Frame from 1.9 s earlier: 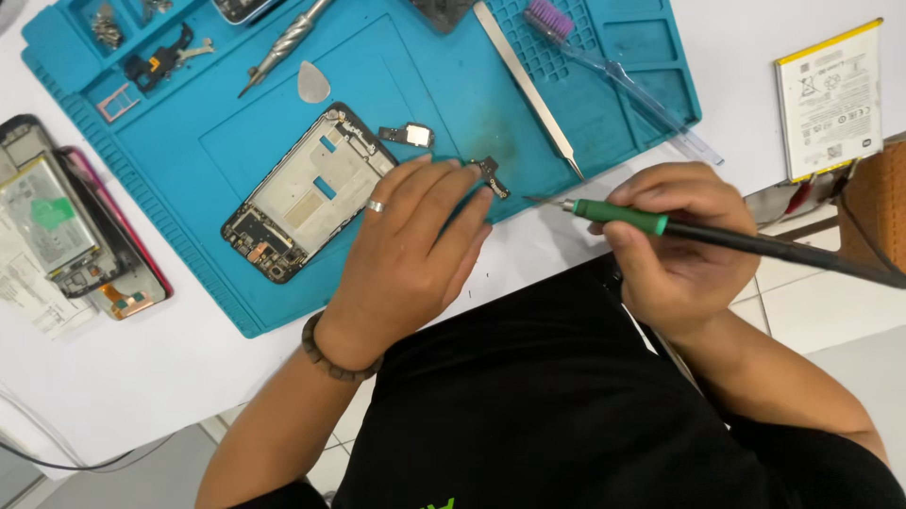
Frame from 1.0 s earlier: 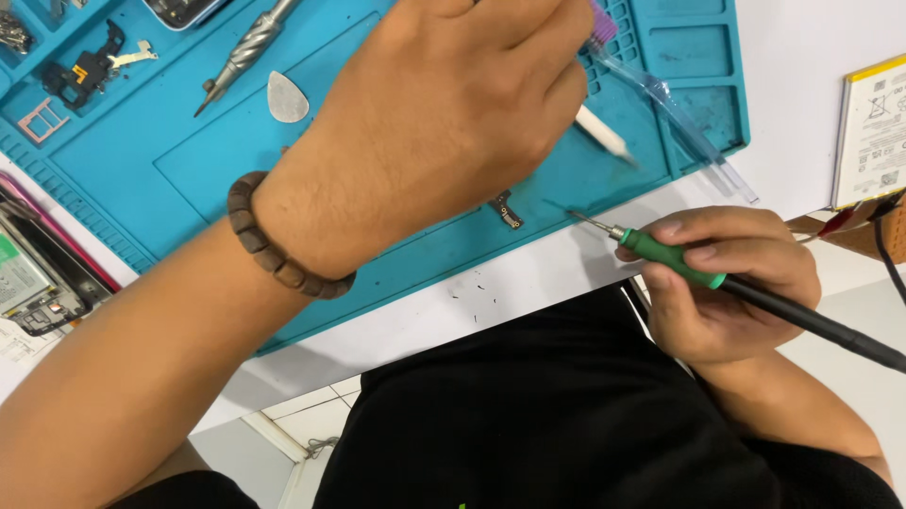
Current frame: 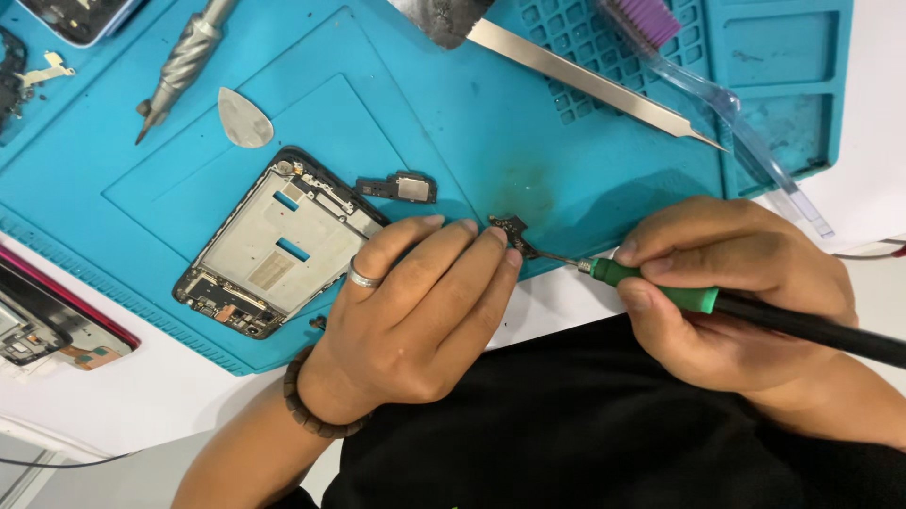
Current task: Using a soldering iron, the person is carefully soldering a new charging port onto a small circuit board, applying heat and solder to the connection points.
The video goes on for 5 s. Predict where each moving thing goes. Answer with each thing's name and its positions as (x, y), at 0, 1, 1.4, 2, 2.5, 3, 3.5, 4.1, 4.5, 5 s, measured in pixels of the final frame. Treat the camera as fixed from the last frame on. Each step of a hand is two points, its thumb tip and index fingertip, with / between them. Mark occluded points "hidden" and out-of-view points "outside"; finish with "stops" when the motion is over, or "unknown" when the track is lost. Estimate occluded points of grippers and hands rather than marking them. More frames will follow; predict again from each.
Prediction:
green-handled soldering iron: (704, 298) (704, 295) (704, 294) (704, 290) (699, 291) (684, 329) (676, 346) (695, 316) stops
left hand: (505, 266)/(511, 259) (506, 254)/(513, 248) (502, 255)/(507, 247) (500, 260)/(509, 245) (498, 260)/(507, 244) (498, 253)/(505, 244) stops
right hand: (622, 283)/(655, 267) (622, 282)/(647, 269) (623, 286)/(652, 266) (620, 277)/(655, 261) (619, 283)/(654, 258) (607, 311)/(636, 290) (609, 330)/(632, 306) (617, 306)/(649, 281) (621, 304)/(650, 278) (615, 302)/(642, 279)

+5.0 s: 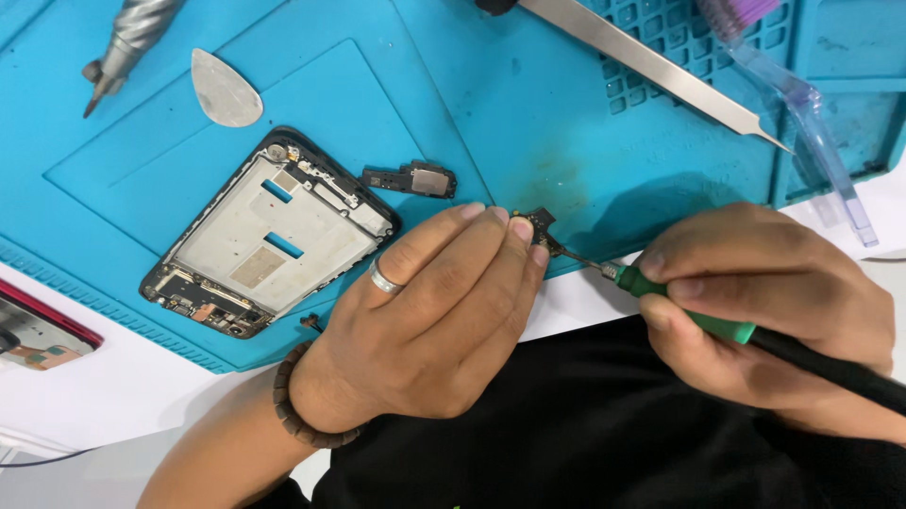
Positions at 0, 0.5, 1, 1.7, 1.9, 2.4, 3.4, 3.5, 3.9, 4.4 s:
green-handled soldering iron: (740, 331) (688, 383) (681, 396) (739, 343) (739, 338) (729, 342) (676, 393) (675, 393) (710, 377) (708, 362)
right hand: (648, 313)/(683, 290) (622, 337)/(645, 329) (609, 345)/(640, 350) (657, 325)/(681, 293) (657, 320)/(680, 292) (643, 329)/(668, 290) (605, 339)/(632, 349) (605, 341)/(633, 349) (646, 341)/(670, 328) (634, 332)/(661, 313)

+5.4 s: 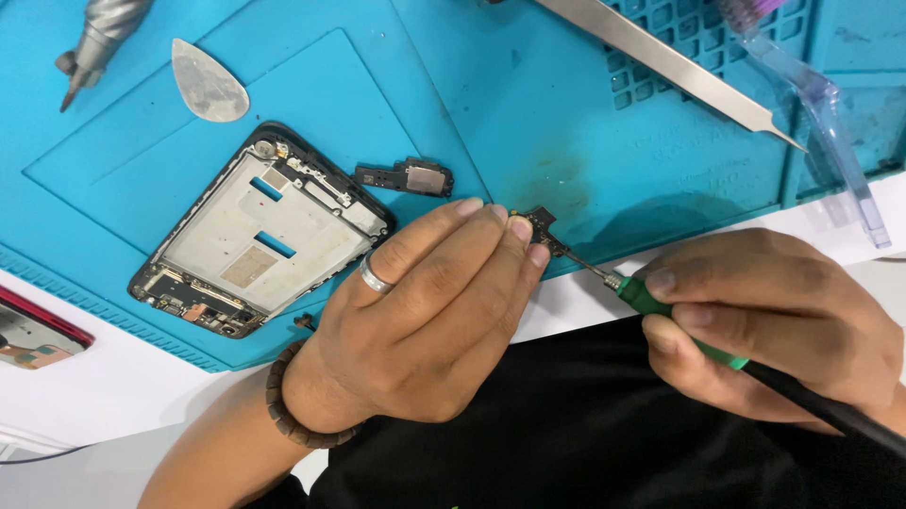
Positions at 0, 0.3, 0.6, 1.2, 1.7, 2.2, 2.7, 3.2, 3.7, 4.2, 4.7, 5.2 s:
green-handled soldering iron: (735, 359) (731, 359) (691, 393) (732, 352) (715, 386) (726, 361) (688, 391) (726, 370) (725, 356) (683, 388) (718, 384) (719, 370)
left hand: (533, 259)/(537, 250) (537, 256)/(532, 250) (537, 252)/(536, 249) (530, 260)/(535, 251) (531, 265)/(534, 249) (533, 259)/(533, 255) (536, 260)/(535, 253) (526, 277)/(537, 250) (526, 265)/(530, 252) (525, 263)/(524, 252) (522, 286)/(533, 255) (522, 286)/(532, 252)
right hand: (656, 342)/(686, 311) (645, 333)/(676, 305) (623, 342)/(651, 334) (651, 335)/(678, 300) (643, 349)/(670, 329) (644, 339)/(678, 310) (615, 341)/(649, 336) (646, 340)/(675, 317) (643, 337)/(673, 308) (613, 345)/(640, 334) (651, 351)/(680, 329) (643, 341)/(678, 319)

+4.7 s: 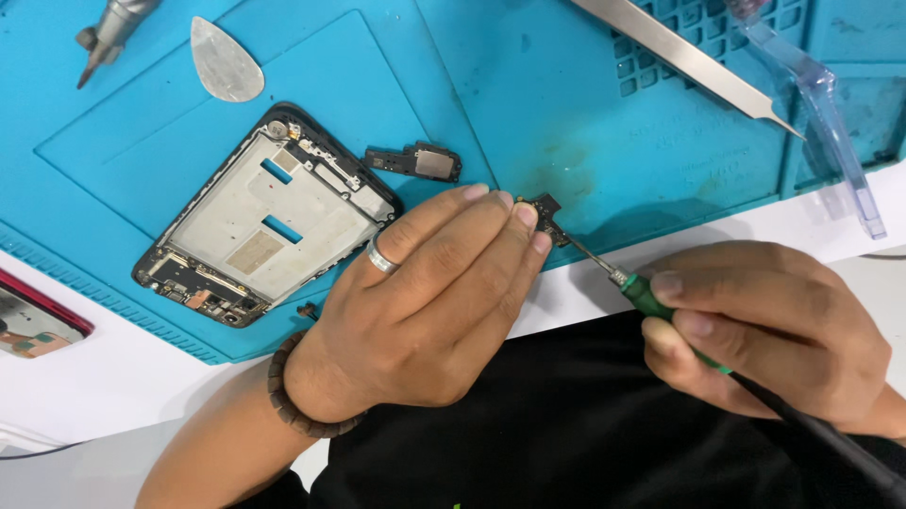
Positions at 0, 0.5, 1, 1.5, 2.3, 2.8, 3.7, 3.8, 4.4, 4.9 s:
green-handled soldering iron: (719, 365) (721, 350) (723, 342) (678, 376) (740, 351) (724, 345) (728, 341) (732, 342) stops
left hand: (532, 262)/(542, 235) (532, 262)/(541, 232) (531, 256)/(536, 232) (525, 258)/(532, 236) (522, 262)/(535, 241) (527, 247)/(536, 236) (526, 242)/(534, 225) (528, 237)/(537, 226) stops
right hand: (653, 335)/(683, 311) (646, 325)/(681, 300) (640, 318)/(681, 295) (614, 327)/(649, 335) (661, 328)/(688, 298) (638, 317)/(678, 292) (656, 331)/(675, 287) (658, 329)/(679, 289) (651, 333)/(668, 286) (650, 332)/(673, 290)

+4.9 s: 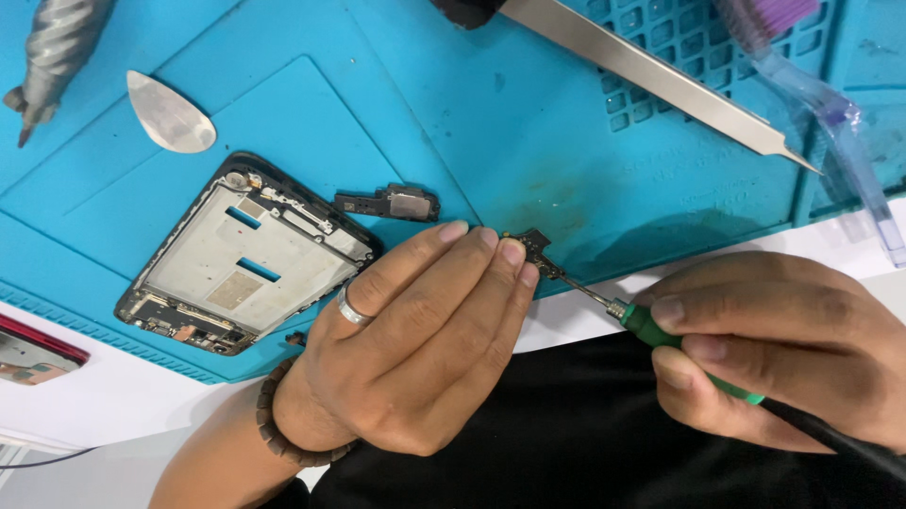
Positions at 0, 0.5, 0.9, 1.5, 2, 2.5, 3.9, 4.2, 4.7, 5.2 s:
green-handled soldering iron: (750, 396) (752, 395) (746, 392) (726, 412) (737, 398) (737, 416) (724, 399) (704, 413) (721, 423) (721, 410)
right hand: (655, 370)/(680, 334) (661, 370)/(679, 333) (660, 372)/(673, 330) (640, 349)/(691, 352) (651, 371)/(672, 340) (647, 368)/(692, 351) (646, 379)/(664, 339) (630, 365)/(658, 347) (651, 383)/(689, 368) (647, 374)/(680, 348)

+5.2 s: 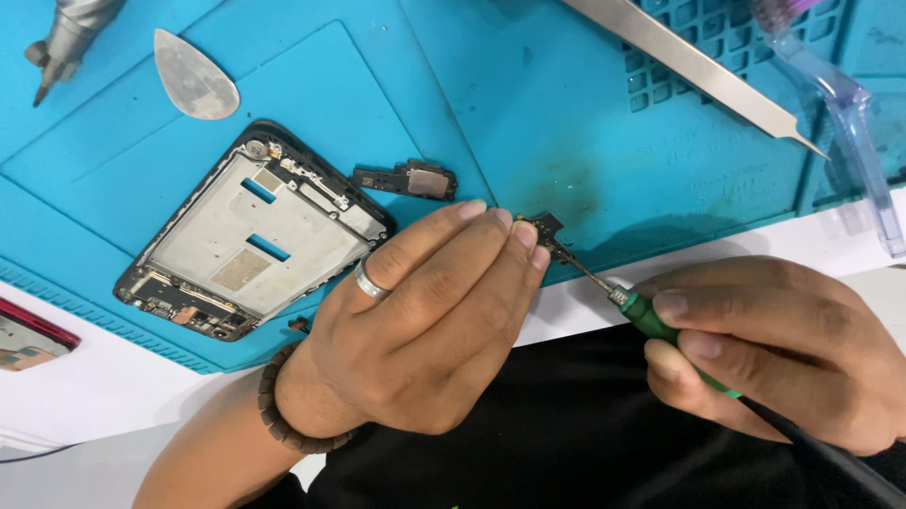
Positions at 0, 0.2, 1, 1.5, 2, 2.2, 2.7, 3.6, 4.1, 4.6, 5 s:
green-handled soldering iron: (728, 389) (722, 386) (716, 389) (722, 388) (726, 382) (724, 382) (726, 380) (735, 383) (731, 378) (722, 382) (688, 404)
right hand: (654, 358)/(690, 328) (649, 360)/(670, 325) (642, 354)/(664, 317) (646, 359)/(676, 331) (653, 361)/(672, 320) (653, 360)/(669, 323) (654, 359)/(674, 328) (659, 354)/(677, 302) (654, 354)/(670, 312) (645, 352)/(669, 327) (615, 347)/(643, 351)

